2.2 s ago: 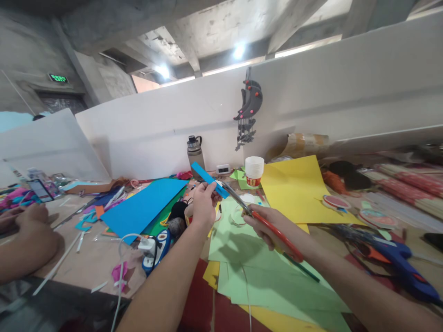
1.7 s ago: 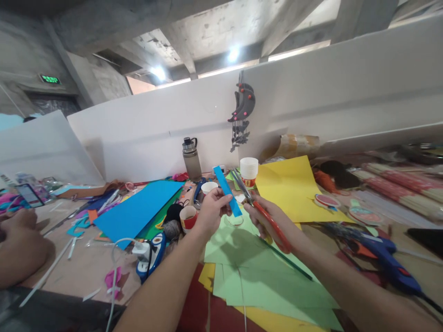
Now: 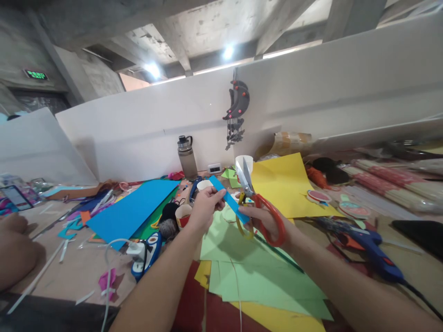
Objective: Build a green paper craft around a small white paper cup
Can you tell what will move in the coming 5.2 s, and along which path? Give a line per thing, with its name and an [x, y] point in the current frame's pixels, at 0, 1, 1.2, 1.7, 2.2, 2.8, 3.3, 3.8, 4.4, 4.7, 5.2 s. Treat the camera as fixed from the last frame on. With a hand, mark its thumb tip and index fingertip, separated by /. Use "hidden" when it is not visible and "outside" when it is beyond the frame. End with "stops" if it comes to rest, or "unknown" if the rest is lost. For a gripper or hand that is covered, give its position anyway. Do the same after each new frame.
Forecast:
red and yellow scissors: [255, 200] [244, 213] stops
wide blue paper strip: [229, 199] [202, 181] [202, 181] [201, 181] [202, 181] [202, 181] [202, 180] [202, 181] [202, 181] [202, 181] [207, 183]
left hand: [227, 189]/[222, 195] [206, 179]/[202, 185] [207, 179]/[203, 185] [206, 179]/[203, 185] [204, 179]/[202, 185] [203, 178]/[202, 185] [204, 178]/[202, 185] [203, 179]/[202, 185] [204, 179]/[202, 185] [203, 178]/[202, 185] [208, 180]/[207, 187]
right hand: [238, 206]/[242, 207] [233, 216]/[240, 222] [232, 215]/[240, 223] stops

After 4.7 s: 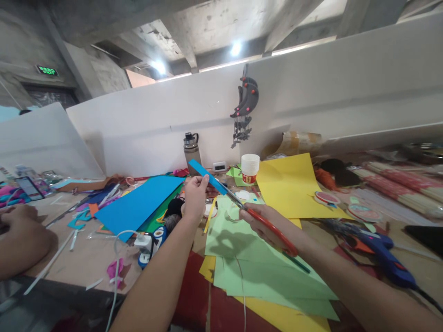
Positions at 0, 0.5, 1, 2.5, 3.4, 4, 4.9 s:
red and yellow scissors: [249, 211] [248, 210] [247, 210] [249, 210] [249, 211] [251, 209] [273, 191]
wide blue paper strip: [208, 177] [214, 179] [221, 183] [226, 189] [231, 193] [234, 194] [235, 218]
left hand: [210, 174]/[208, 181] [215, 176]/[214, 183] [222, 179]/[219, 187] [226, 181]/[223, 190] [230, 184]/[227, 193] [233, 187]/[229, 195] [254, 210]/[248, 209]
right hand: [238, 214]/[251, 223] [237, 212]/[249, 221] [237, 211]/[244, 221] [238, 210]/[244, 222] [239, 210]/[246, 221] [239, 208]/[246, 220] [252, 195]/[260, 188]

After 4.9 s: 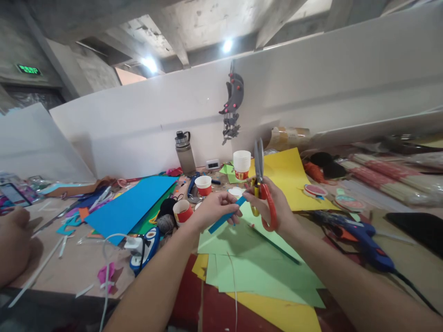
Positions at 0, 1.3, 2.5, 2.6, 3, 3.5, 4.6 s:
red and yellow scissors: [261, 187] [241, 203] [241, 204] [241, 204] [240, 206] [254, 192] [248, 192]
wide blue paper strip: [226, 216] [196, 182] [195, 180] [195, 179] [196, 173] [209, 181] [237, 200]
left hand: [243, 207]/[238, 206] [211, 179]/[211, 181] [215, 179]/[214, 181] [215, 179]/[214, 181] [213, 178]/[210, 181] [221, 182]/[219, 185] [239, 202]/[240, 202]
right hand: [241, 192]/[249, 184] [231, 205]/[235, 209] [230, 208]/[235, 212] [230, 207]/[235, 212] [230, 210]/[236, 214] [236, 195]/[240, 190] [242, 198]/[240, 179]

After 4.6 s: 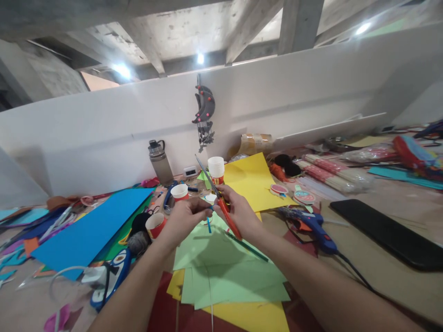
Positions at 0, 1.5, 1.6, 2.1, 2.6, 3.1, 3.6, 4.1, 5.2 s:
red and yellow scissors: [220, 200] [217, 208] [217, 208] [243, 188] [216, 209] [212, 208] [199, 214] stops
wide blue paper strip: [210, 209] [205, 219] [204, 219] [189, 215] [200, 218] [209, 227] [208, 214] stops
round pink paper cutout: [279, 190] [279, 190] [279, 190] [279, 190] [279, 190] [279, 190] [278, 187] [276, 183] [267, 191]
left hand: [211, 212]/[213, 211] [197, 193]/[196, 194] [195, 193]/[195, 194] [181, 190]/[178, 194] [193, 193]/[189, 197] [201, 200]/[201, 198] [194, 193]/[196, 188] [195, 194]/[196, 191] [192, 192]/[193, 188]
right hand: [214, 207]/[212, 188] [206, 211]/[204, 202] [206, 211]/[203, 203] [235, 180]/[230, 180] [205, 211]/[204, 203] [207, 214]/[205, 197] [245, 178]/[249, 175] [274, 188]/[276, 178] [229, 190]/[229, 188]

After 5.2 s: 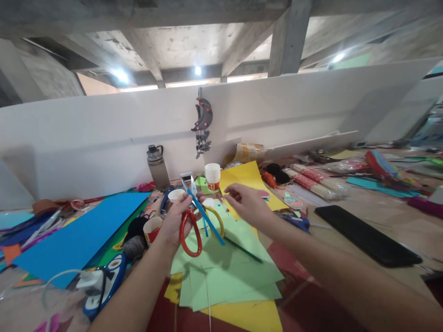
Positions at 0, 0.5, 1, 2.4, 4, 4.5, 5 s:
red and yellow scissors: [197, 215] [188, 214] hidden [207, 218] [208, 217] stops
wide blue paper strip: [207, 218] [198, 220] [200, 210] [193, 224] [191, 225] [181, 224] [168, 225]
left hand: [193, 196]/[194, 192] [190, 195]/[190, 191] [183, 192]/[181, 193] [189, 196]/[187, 195] [188, 196]/[187, 195] [187, 195]/[188, 193] [185, 196]/[186, 195]
right hand: [227, 194]/[226, 193] [191, 227]/[191, 196] unknown

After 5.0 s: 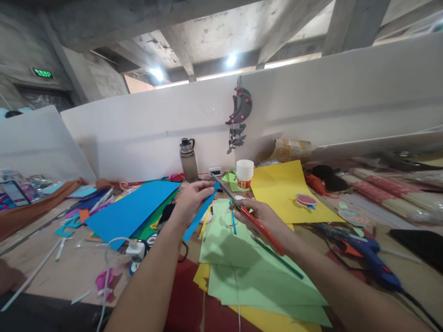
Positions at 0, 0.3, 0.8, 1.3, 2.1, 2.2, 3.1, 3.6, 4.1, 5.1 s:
red and yellow scissors: [245, 213] [246, 212] [247, 213] [248, 216] [251, 202] [251, 202] [257, 200] [255, 200] [260, 215] [272, 249]
wide blue paper strip: [201, 213] [197, 211] [191, 213] [185, 213] [220, 217] [227, 217] [226, 214] [217, 212] [216, 204] [223, 207]
thin blue paper offcut: [233, 220] [233, 220] [233, 220] [233, 220] [233, 220] [233, 220] [233, 220] [233, 220] [233, 220] [247, 213]
left hand: [219, 188]/[219, 186] [216, 191]/[218, 187] [213, 195]/[216, 191] [211, 198]/[214, 200] [223, 191]/[221, 193] [225, 191]/[221, 195] [227, 191]/[223, 195] [225, 193]/[219, 194] [228, 204]/[224, 209] [225, 215]/[226, 214]
right hand: [232, 210]/[231, 213] [234, 212]/[240, 220] [235, 218]/[238, 223] [237, 220]/[243, 228] [240, 200]/[241, 203] [239, 200]/[243, 204] [242, 198]/[245, 199] [243, 199]/[244, 198] [261, 213]/[263, 213] [240, 215]/[239, 210]

